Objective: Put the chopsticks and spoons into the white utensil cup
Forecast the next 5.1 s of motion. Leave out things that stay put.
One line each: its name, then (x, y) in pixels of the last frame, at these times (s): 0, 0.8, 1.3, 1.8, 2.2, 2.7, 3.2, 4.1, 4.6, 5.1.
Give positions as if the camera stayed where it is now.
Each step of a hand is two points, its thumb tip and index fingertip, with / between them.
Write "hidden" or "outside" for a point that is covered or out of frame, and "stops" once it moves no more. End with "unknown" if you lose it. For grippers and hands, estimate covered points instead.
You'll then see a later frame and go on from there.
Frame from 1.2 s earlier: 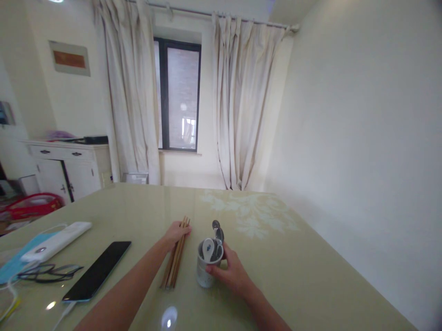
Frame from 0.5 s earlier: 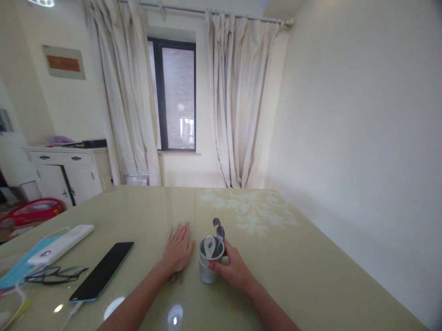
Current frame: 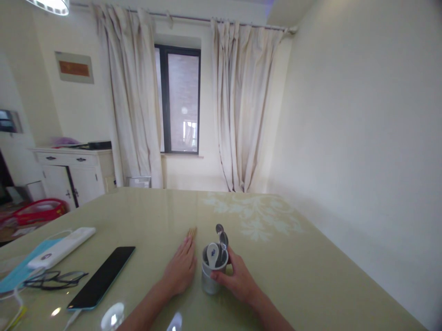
white utensil cup: (212, 275) (212, 275) (212, 275) (212, 275) (207, 255) (203, 249) (203, 251) (201, 247) (197, 240) (197, 240)
white ceramic soup spoon: (213, 255) (213, 255) (213, 255) (213, 255) (213, 255) (213, 255) (205, 237) (169, 241) (172, 243) (172, 237)
metal spoon: (223, 241) (228, 242) (188, 204) (164, 245) (173, 246) stops
long metal spoon: (220, 231) (221, 233) (194, 197) (163, 249) (172, 251) (174, 253) stops
left hand: (194, 256)/(194, 240) (228, 240)/(229, 240) (179, 188)/(184, 188) (179, 225)/(173, 229) (184, 233)/(182, 234) (183, 235)/(180, 238) (205, 229)/(207, 228) (174, 230)/(172, 232) (175, 230)/(174, 232) (188, 265)/(192, 243)
right hand: (210, 275)/(212, 251) (211, 275)/(214, 255) (210, 276)/(211, 255) (209, 274)/(212, 253) (203, 256)/(208, 238) (201, 258)/(208, 236) (201, 255)/(207, 236) (201, 255)/(207, 236) (201, 254)/(206, 238) (202, 250)/(206, 238)

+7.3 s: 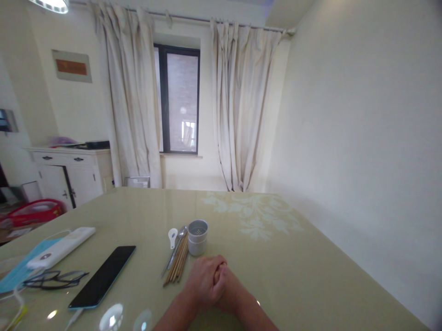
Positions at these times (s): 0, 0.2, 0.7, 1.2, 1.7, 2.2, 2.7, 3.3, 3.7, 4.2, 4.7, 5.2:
white utensil cup: (198, 238) (198, 238) (198, 238) (201, 238) (223, 248) (224, 259) (221, 264) (213, 267) stops
wooden chopstick: hidden hidden hidden hidden hidden hidden hidden (208, 240) (221, 227) (267, 233) (230, 239) (230, 238)
wooden chopstick: hidden hidden hidden hidden hidden hidden hidden hidden hidden (208, 243) (208, 242) (195, 219)
left hand: (225, 268)/(227, 272) (224, 270)/(226, 270) (204, 248)/(212, 248) (206, 240)/(197, 226) (191, 243)/(195, 241) (189, 245)/(191, 241) (192, 249)/(194, 250) (197, 252)/(200, 255) (208, 240)/(213, 231) (199, 236)/(203, 233) (198, 249)/(200, 254) (198, 221)/(197, 220)
right hand: (201, 287)/(193, 281) (203, 285)/(193, 279) (203, 263)/(203, 272) (214, 241)/(220, 231) (220, 242)/(227, 230) (226, 263)/(226, 237) (223, 266)/(223, 239) (221, 271)/(219, 241) (230, 256)/(226, 233) (264, 231)/(257, 236) (226, 241)/(226, 236) (228, 237)/(222, 244)

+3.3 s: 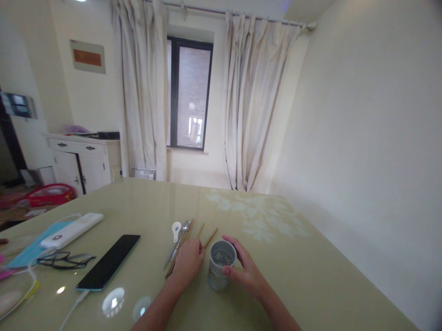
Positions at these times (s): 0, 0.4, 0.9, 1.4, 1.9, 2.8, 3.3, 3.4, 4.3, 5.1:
wooden chopstick: (211, 237) (226, 225) (273, 236) (233, 238) (234, 237) (231, 238) (228, 242) stops
wooden chopstick: hidden hidden (210, 239) (210, 239) (200, 215) (224, 236) (226, 241) stops
wooden chopstick: (200, 232) (200, 232) (200, 232) (200, 232) (200, 232) (200, 232) (200, 232) (200, 232) (199, 219) (223, 239)
left hand: (198, 247)/(202, 251) (212, 238)/(217, 229) (202, 232)/(206, 230) (200, 245)/(201, 249) (203, 217)/(201, 216) (226, 240)/(225, 243) (227, 241)/(229, 250) (220, 235)/(225, 243) (197, 216)/(195, 213) (224, 242)/(224, 240)
right hand: (223, 270)/(222, 239) (233, 255)/(230, 232) (270, 233)/(261, 237) (229, 240)/(229, 235) (231, 236)/(225, 243) (229, 237)/(223, 236) (226, 239)/(221, 237) (225, 240)/(222, 238) (225, 240)/(224, 245) (224, 242)/(224, 247)

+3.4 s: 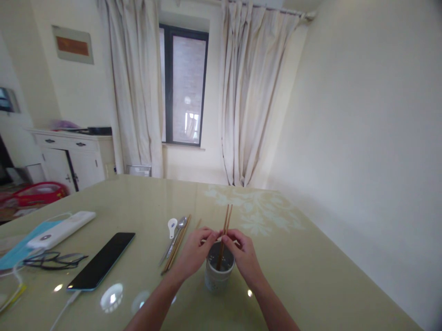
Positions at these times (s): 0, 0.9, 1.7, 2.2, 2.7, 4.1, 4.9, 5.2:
wooden chopstick: (198, 224) (195, 215) (220, 234) (222, 235) hidden hidden hidden hidden
wooden chopstick: hidden hidden hidden hidden hidden (267, 229) (231, 238) (228, 239)
left hand: (217, 230)/(222, 239) (193, 212)/(191, 209) (221, 237)/(221, 236) (221, 237)/(221, 242) (184, 236)/(187, 236) (218, 232)/(222, 239) (227, 246)/(228, 245) (228, 246)/(229, 246)
right hand: (222, 235)/(219, 233) (221, 235)/(221, 240) (221, 238)/(221, 242) (225, 235)/(217, 240) (226, 236)/(221, 250) (280, 221)/(275, 222) (230, 234)/(227, 231) (229, 237)/(225, 233)

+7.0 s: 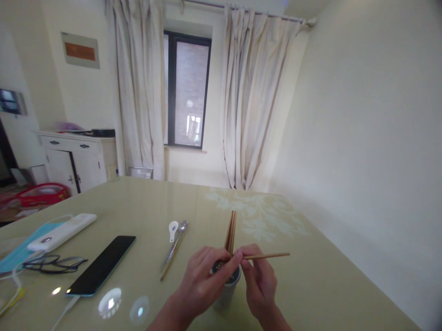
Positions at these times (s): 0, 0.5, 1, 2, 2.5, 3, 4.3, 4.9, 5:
metal spoon: (175, 241) (175, 241) (175, 241) (175, 241) (175, 241) (183, 228) (260, 250) (244, 260) (243, 261)
wooden chopstick: (254, 257) (250, 240) (238, 241) (233, 243) (233, 245) hidden hidden hidden hidden
wooden chopstick: (173, 252) hidden hidden (197, 223) (223, 245) hidden hidden hidden hidden
left hand: (227, 270)/(243, 259) (180, 243)/(185, 243) (182, 241)/(182, 243) (197, 222)/(196, 222) (226, 246)/(227, 250) (177, 240)/(180, 240) (196, 232)/(199, 231) (169, 236)/(171, 235) (167, 234)/(171, 233)
right hand: (243, 261)/(235, 258) (253, 236)/(246, 230) (237, 242)/(229, 237) (231, 245)/(228, 258) (230, 247)/(225, 254) (231, 246)/(227, 260) (269, 241)/(261, 243) (237, 248)/(235, 251) (238, 246)/(236, 248)

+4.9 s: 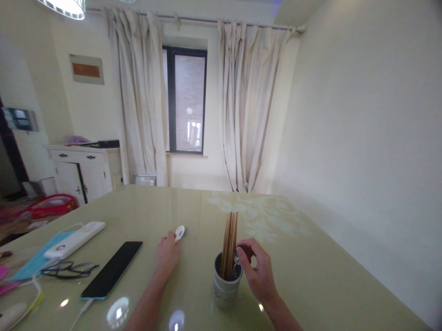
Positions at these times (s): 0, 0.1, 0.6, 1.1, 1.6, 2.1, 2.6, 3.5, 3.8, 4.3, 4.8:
white ceramic soup spoon: (179, 234) (179, 234) (231, 241) (241, 251) (234, 261) (232, 274) (226, 270) stops
metal spoon: (242, 255) (241, 256) (238, 246) stops
long metal spoon: (178, 249) (178, 249) (178, 249) (178, 249) (178, 249) (178, 249) (186, 239) (248, 254) (271, 238) (244, 252) (241, 251)
left hand: (174, 240)/(176, 239) (172, 238)/(176, 237) (214, 252)/(220, 246) (214, 235)/(219, 236) (220, 246)/(220, 243) (204, 233)/(209, 239) (179, 243)/(180, 247) (226, 278)/(239, 264) (218, 249)/(206, 226) (227, 248)/(229, 241) (226, 251)/(223, 242)
right hand: (239, 248)/(237, 251) (240, 246)/(238, 248) (252, 256)/(249, 240) (252, 247)/(249, 247) (242, 254)/(237, 252) (237, 265)/(234, 266) (237, 261)/(231, 256) (257, 250)/(251, 250) (289, 232)/(284, 234) (247, 240)/(244, 243) (244, 245)/(243, 242)

